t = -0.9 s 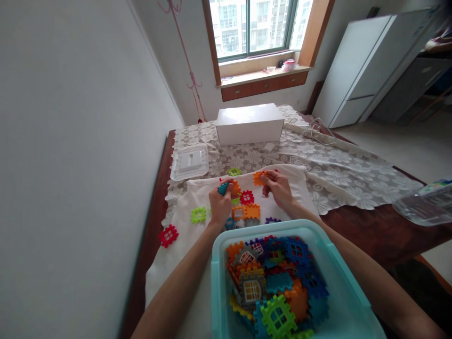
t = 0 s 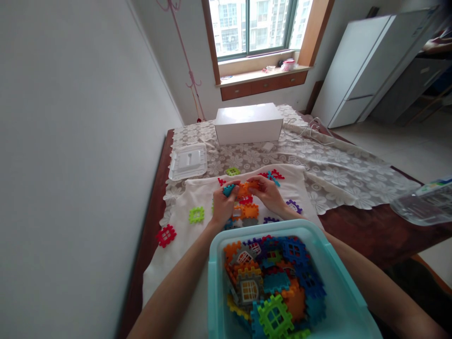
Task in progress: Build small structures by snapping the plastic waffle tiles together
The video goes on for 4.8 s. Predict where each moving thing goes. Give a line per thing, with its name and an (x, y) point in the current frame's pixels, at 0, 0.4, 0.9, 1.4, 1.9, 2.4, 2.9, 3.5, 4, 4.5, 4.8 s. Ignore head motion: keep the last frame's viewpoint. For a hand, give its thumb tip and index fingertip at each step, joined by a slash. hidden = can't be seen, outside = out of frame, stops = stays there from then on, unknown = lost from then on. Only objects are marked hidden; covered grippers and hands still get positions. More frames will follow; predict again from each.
orange waffle tile: (253, 186) (253, 187) (252, 188) (253, 189) (255, 188) (258, 185) (256, 188) (245, 180) (222, 171) (218, 176) (224, 178)
orange waffle tile: (243, 190) (244, 191) (243, 191) (244, 193) (245, 190) (245, 187) (241, 190) (232, 185) (224, 183) (230, 187) (231, 189)
orange waffle tile: (250, 211) (250, 211) (250, 211) (250, 211) (250, 211) (250, 211) (250, 211) (250, 211) (250, 211) (253, 206) (253, 185)
teal waffle tile: (229, 190) (230, 191) (230, 191) (231, 192) (235, 191) (229, 190) hidden hidden (227, 203) (229, 205) (232, 204)
left hand: (240, 187)/(241, 184) (242, 189)/(244, 186) (239, 189)/(243, 185) (240, 191)/(244, 186) (243, 190)/(242, 184) (236, 185)/(234, 180) (247, 191)/(244, 187) (239, 185)/(233, 180) (224, 180)/(216, 174) (230, 181)/(224, 181) (237, 184)/(232, 183)
right hand: (248, 190)/(247, 183) (249, 191)/(247, 185) (248, 191)/(247, 185) (247, 191)/(248, 187) (244, 192)/(249, 188) (249, 187)/(253, 183) (247, 191)/(250, 183) (251, 183)/(250, 183) (252, 208)/(252, 205) (251, 208)/(253, 199) (251, 189)/(256, 190)

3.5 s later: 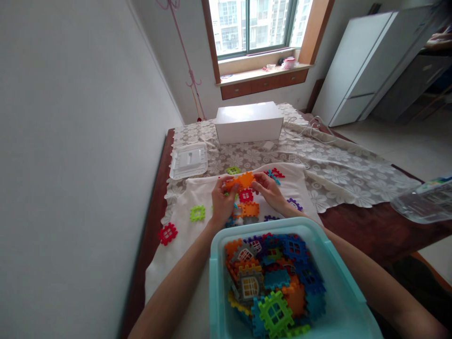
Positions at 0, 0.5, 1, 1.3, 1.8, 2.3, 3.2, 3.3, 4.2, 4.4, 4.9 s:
orange waffle tile: (246, 179) (222, 169) (218, 175) (225, 177) (234, 181) (235, 177) (234, 177) (234, 177) (219, 173) (215, 173) (214, 173)
orange waffle tile: (232, 184) (224, 181) (230, 185) (231, 187) (235, 189) (235, 187) (236, 189) (236, 189) (222, 184) (218, 183) (218, 182)
orange waffle tile: (250, 209) (250, 209) (254, 204) (254, 184) (251, 183) (250, 187) (248, 192) (248, 192) (238, 183) (235, 182) (234, 182)
teal waffle tile: hidden (227, 201) (229, 203) (234, 202) (238, 213) stops
grey waffle tile: (250, 219) (250, 219) (250, 219) (250, 219) (250, 219) (250, 219) (250, 219) (250, 219) (250, 219) (249, 208) (248, 193)
orange open-frame tile: (239, 209) (239, 209) (239, 209) (239, 209) (239, 209) (239, 209) (239, 209) (239, 209) (239, 209) (239, 209) (244, 193)
left hand: (240, 184)/(233, 179) (225, 178)/(216, 173) (230, 180)/(225, 179) (237, 182)/(232, 182) (246, 189)/(242, 187) (243, 184)/(241, 186) (238, 180)/(237, 189) (239, 180)/(237, 189) (234, 181)/(228, 182) (229, 180)/(224, 182) (227, 178)/(224, 180)
right hand: (251, 182)/(251, 182) (252, 206)/(252, 204) (251, 207)/(253, 197) (251, 187)/(257, 189) (248, 186)/(253, 185) (246, 189)/(254, 192) (243, 193)/(248, 199) (243, 193)/(248, 200) (244, 202)/(247, 199) (251, 222)/(240, 204) (252, 192)/(250, 196)

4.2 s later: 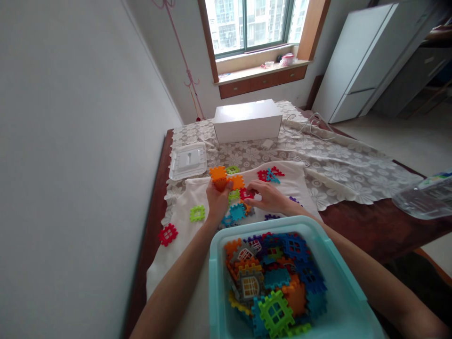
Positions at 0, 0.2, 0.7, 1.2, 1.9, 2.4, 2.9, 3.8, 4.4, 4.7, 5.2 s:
orange waffle tile: (218, 173) (214, 173) (213, 173) (226, 176) (234, 186) (236, 186) (236, 187) (234, 187) (228, 183) stops
orange waffle tile: (237, 183) (234, 181) (233, 181) (243, 189) (246, 201) (247, 201) (246, 202) (247, 202) (242, 197) (242, 198) (248, 193)
grey waffle tile: (249, 209) (249, 207) (247, 193) (261, 178) (251, 186) (249, 186) (249, 187) (249, 187) (243, 183) (244, 184) (245, 178)
orange open-frame tile: (246, 206) (246, 206) (243, 193) (243, 182) (243, 182) hidden hidden hidden hidden hidden hidden
left hand: (233, 180)/(227, 182) (228, 179)/(223, 182) (226, 178)/(223, 180) (237, 183)/(230, 180) (235, 180)/(232, 179) (235, 181)/(236, 180) (233, 180)/(235, 180) (242, 185)/(236, 180) (238, 183)/(228, 177) (238, 184)/(229, 178) (243, 186)/(234, 180)
right hand: (244, 202)/(247, 198) (251, 221)/(240, 203) (252, 191)/(250, 195) (261, 174)/(255, 172) (253, 182)/(255, 179) (248, 185)/(253, 181) (247, 187)/(251, 181) (246, 189)/(250, 184) (244, 191)/(246, 195) (244, 192)/(248, 196) (246, 186)/(249, 191)

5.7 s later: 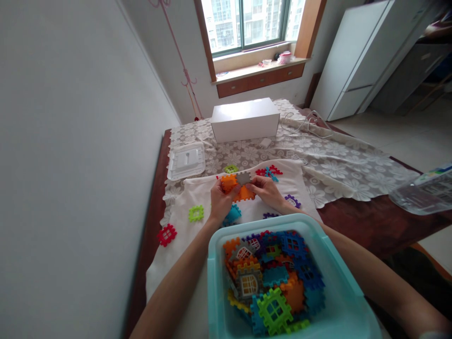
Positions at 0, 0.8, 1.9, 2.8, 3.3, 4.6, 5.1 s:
orange waffle tile: (230, 182) (229, 182) (248, 174) (247, 176) (242, 175) (243, 183) (239, 180)
orange waffle tile: (246, 192) (245, 193) (238, 190) (240, 193) (237, 191) (243, 201) (241, 197)
grey waffle tile: (244, 178) (243, 178) (233, 175) (233, 179) (228, 178) (231, 187) (227, 186)
light blue waffle tile: (271, 174) (271, 174) (271, 174) (271, 174) hidden (249, 176) (250, 175)
left hand: (240, 185)/(233, 181) (239, 184)/(234, 182) (238, 182)/(231, 187) (242, 185)/(241, 188) (238, 182)/(237, 179) (245, 187)/(235, 182) (238, 184)/(229, 181)
right hand: (246, 185)/(249, 189) (245, 185)/(250, 190) (246, 184)/(249, 185) (247, 184)/(250, 187) (253, 174)/(252, 180) (249, 181)/(242, 175) (249, 179)/(243, 179)

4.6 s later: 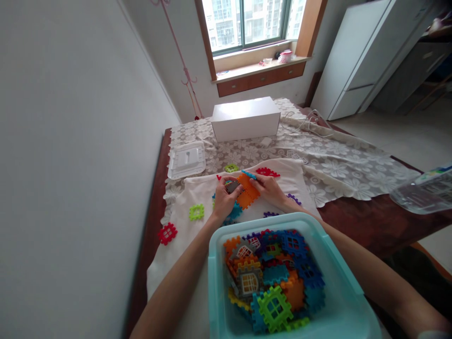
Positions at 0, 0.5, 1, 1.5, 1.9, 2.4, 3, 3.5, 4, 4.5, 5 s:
left hand: (245, 186)/(236, 182) (239, 183)/(230, 180) (237, 182)/(228, 179) (245, 186)/(239, 177) (249, 189)/(246, 187) (251, 191)/(248, 188) (252, 192)/(247, 190) (252, 191)/(246, 188) (251, 188)/(245, 186) stops
right hand: (249, 180)/(243, 175) (250, 178)/(243, 179) (252, 174)/(248, 180) (255, 172)/(253, 179) (256, 173)/(256, 173) (252, 180)/(256, 182) (252, 179)/(255, 183) (255, 179)/(259, 181) (254, 179)/(258, 182) (254, 178)/(258, 181) (261, 170)/(256, 178)

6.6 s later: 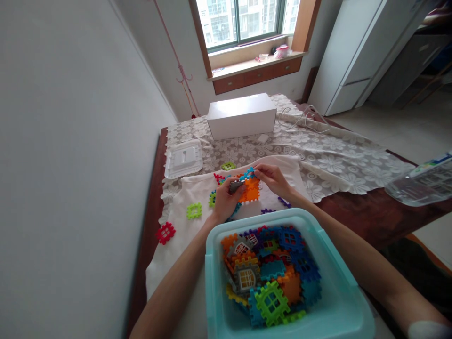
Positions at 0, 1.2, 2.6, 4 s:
orange waffle tile: hidden hidden (250, 179) (239, 174)
grey waffle tile: (235, 186) (236, 186) (238, 183) (226, 182)
right hand: (253, 172)/(251, 175) (253, 174)/(253, 177) (253, 172)/(255, 172) (254, 169)/(258, 167)

